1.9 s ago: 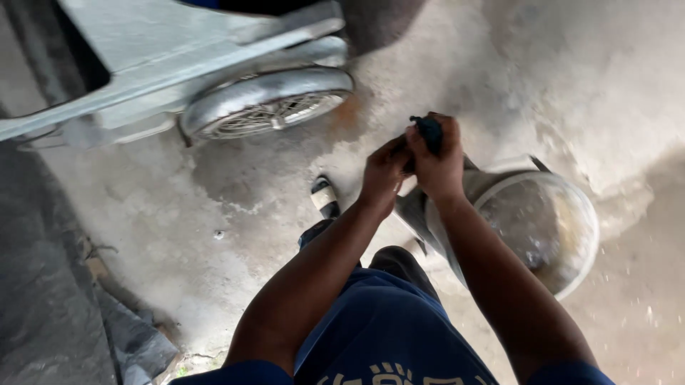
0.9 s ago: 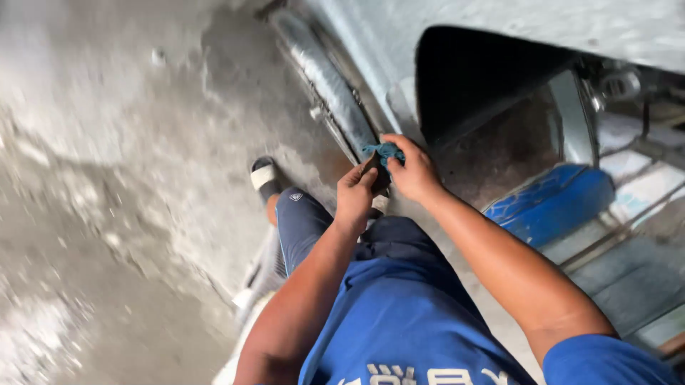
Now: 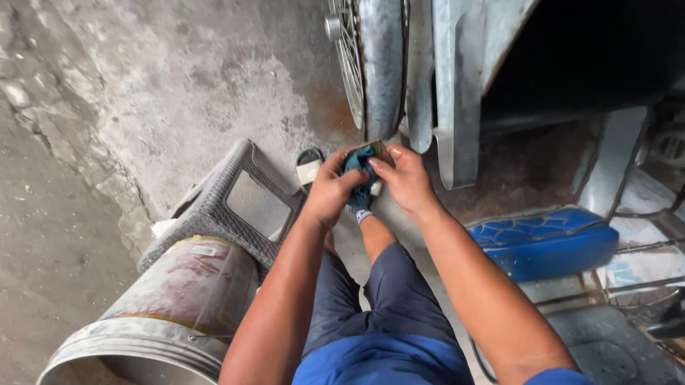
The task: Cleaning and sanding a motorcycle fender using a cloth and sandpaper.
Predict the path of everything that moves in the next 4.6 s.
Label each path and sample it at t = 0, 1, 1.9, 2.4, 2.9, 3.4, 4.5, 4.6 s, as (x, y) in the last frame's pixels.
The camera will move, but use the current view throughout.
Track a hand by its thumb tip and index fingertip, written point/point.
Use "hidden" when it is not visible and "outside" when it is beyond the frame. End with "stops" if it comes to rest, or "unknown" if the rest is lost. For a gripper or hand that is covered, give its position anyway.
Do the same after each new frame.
teal cloth: (360, 171) hidden (381, 36) (374, 26) (382, 67) (365, 55) stops
brown sandpaper piece: (372, 151) (408, 88) (405, 107) (412, 100) (413, 107) (409, 106) (414, 92) (414, 82)
right hand: (375, 157)/(377, 149) (397, 116)/(403, 96) (397, 119)/(418, 104) (398, 101)/(413, 85) (401, 102)/(408, 90) (402, 103)/(405, 96) (404, 84)/(411, 76) (405, 78)/(411, 70)

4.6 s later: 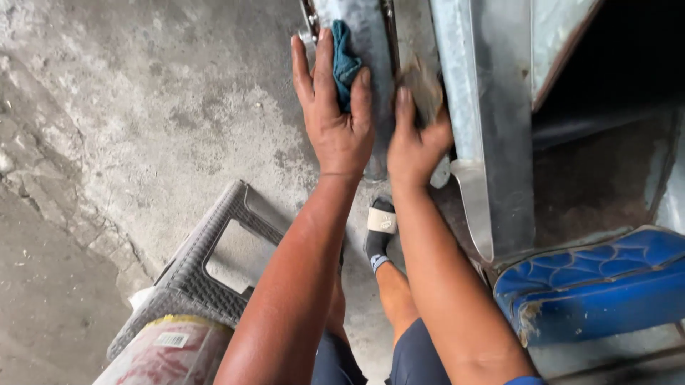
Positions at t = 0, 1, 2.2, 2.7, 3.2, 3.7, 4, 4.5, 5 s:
teal cloth: (344, 64) (345, 56) (351, 66) (348, 62) (349, 60) (356, 58) (351, 56) (353, 65) (410, 33)
brown sandpaper piece: (422, 91) (419, 49) (426, 119) (421, 52) (421, 55) (429, 77) (422, 46) (420, 60) (428, 179)
left hand: (364, 69)/(329, 36) (363, 73)/(327, 39) (364, 76)/(331, 41) (363, 74)/(329, 37) (364, 71)/(329, 31) (368, 71)/(335, 33) (368, 70)/(333, 34) (370, 74)/(333, 37) (391, 81)/(400, 42)
right hand: (407, 87)/(416, 75) (401, 69)/(408, 61) (407, 112)/(418, 98) (405, 59)/(414, 49) (404, 61)/(410, 49) (412, 84)/(419, 71) (405, 68)/(414, 59) (406, 70)/(418, 58) (418, 185)/(418, 182)

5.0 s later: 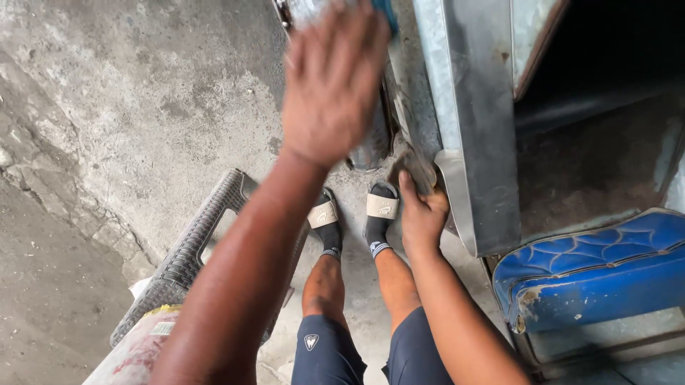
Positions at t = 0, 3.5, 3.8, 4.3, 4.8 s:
teal cloth: (383, 15) hidden (342, 79) (344, 84) (340, 77)
brown sandpaper piece: (415, 169) (412, 132) (406, 134) (401, 129) (400, 122)
right hand: (405, 176)/(405, 172) (398, 122)/(407, 111) (394, 128)/(402, 118) (396, 132)/(402, 119) (394, 113)/(399, 105)

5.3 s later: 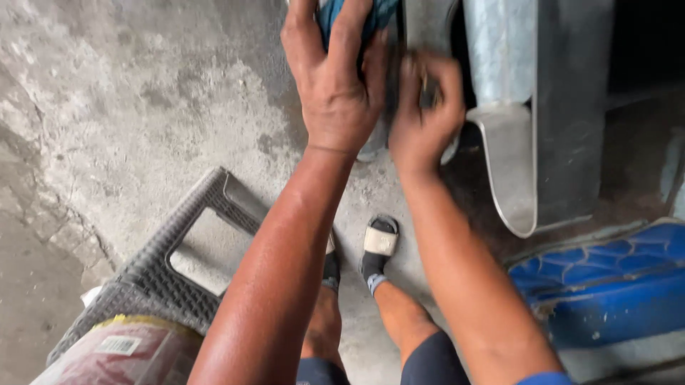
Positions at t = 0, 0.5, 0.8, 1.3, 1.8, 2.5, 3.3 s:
teal cloth: (362, 17) (362, 18) (367, 34) (361, 24) (363, 16) (361, 21) (361, 13)
brown sandpaper piece: (424, 86) (410, 102) (424, 105) (413, 87) (419, 80) (412, 102) (410, 92)
left hand: (380, 36)/outside (380, 43)/(366, 10) (378, 48)/(364, 6) (375, 43)/(362, 8) (376, 40)/(362, 8) (379, 57)/(369, 19) (375, 46)/(364, 8)
right hand: (414, 66)/(418, 60) (412, 93)/(419, 89) (410, 71)/(416, 65) (407, 78)/(415, 74) (406, 60)/(414, 55) (408, 100)/(414, 95) (407, 83)/(412, 77)

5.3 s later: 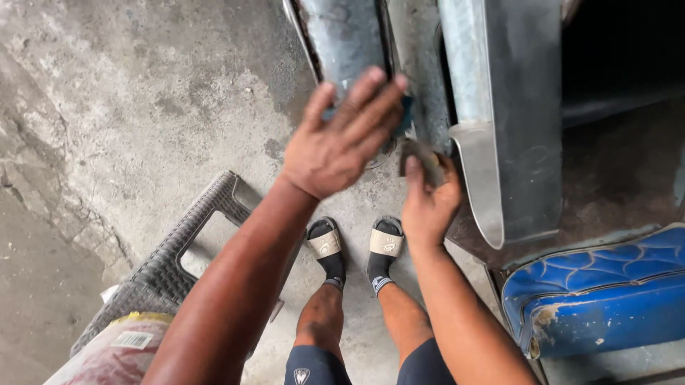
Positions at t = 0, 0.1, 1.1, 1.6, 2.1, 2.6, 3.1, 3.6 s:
teal cloth: (400, 111) (374, 21) outside hidden hidden hidden outside outside
brown sandpaper piece: (421, 161) (408, 159) (408, 81) (414, 38) (415, 75) (405, 61) (395, 55) outside
left hand: (375, 121)/(391, 95) (354, 73)/(376, 44) outside unknown
right hand: (412, 158)/(418, 150) (398, 153)/(407, 142) (397, 70)/(403, 64) (400, 39)/(403, 29) (396, 81)/(438, 67) (393, 89)/(414, 84) (392, 72)/(398, 44) (379, 18)/outside

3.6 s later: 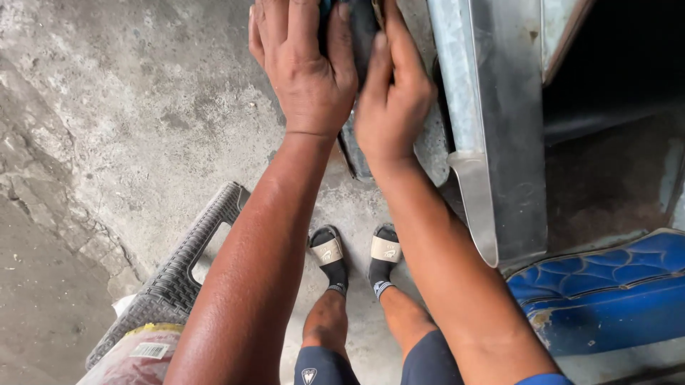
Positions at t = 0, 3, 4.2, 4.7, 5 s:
brown sandpaper piece: (378, 13) (431, 164) (395, 79) (392, 61) (400, 112)
right hand: (388, 60)/(393, 27) (432, 192)/(431, 186) (371, 148)/(395, 94) (368, 130)/(399, 72) (391, 135)/(404, 106)

